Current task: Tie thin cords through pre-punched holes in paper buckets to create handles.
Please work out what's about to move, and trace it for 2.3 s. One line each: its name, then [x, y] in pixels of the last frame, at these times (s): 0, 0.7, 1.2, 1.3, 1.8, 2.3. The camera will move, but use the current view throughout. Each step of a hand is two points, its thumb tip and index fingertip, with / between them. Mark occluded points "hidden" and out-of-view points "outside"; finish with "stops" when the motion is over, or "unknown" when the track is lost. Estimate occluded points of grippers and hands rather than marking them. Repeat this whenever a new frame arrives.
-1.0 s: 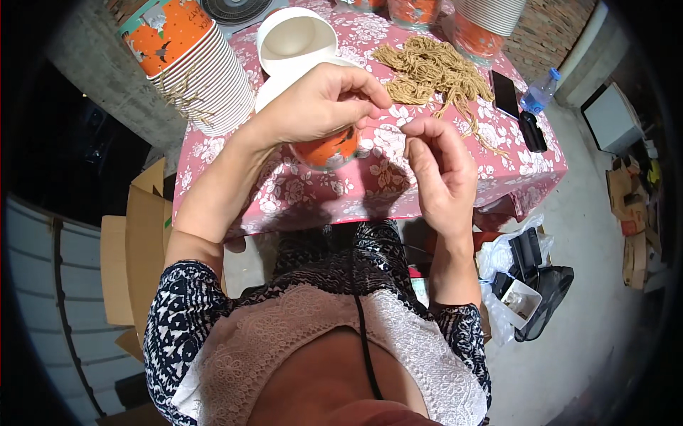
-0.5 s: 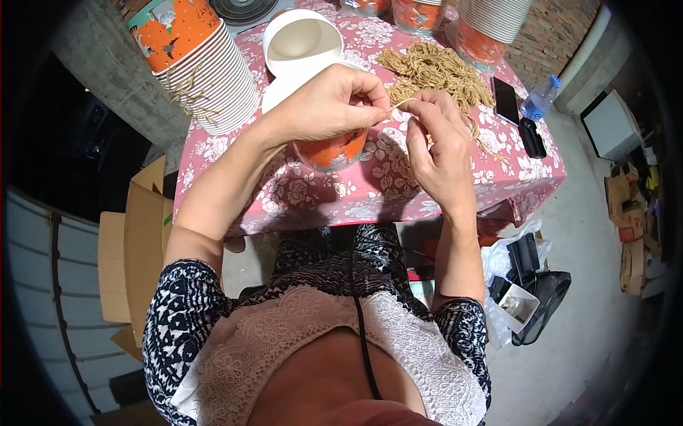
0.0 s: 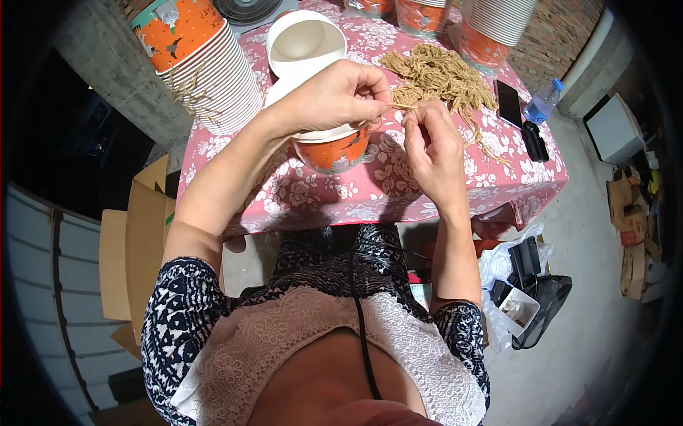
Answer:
thin tan cord: [401, 106] [394, 118] [395, 118] [392, 120] [387, 127] [387, 123]
left hand: [386, 112]/[383, 112] [383, 107]/[383, 107] [388, 118]/[390, 115] [387, 121]/[391, 117] [363, 113]/[379, 100] [377, 150]/[368, 133]
right hand: [408, 123]/[412, 122] [409, 127]/[411, 126] [412, 118]/[402, 119] [402, 117]/[391, 122] [392, 117]/[378, 130] [389, 125]/[374, 136]

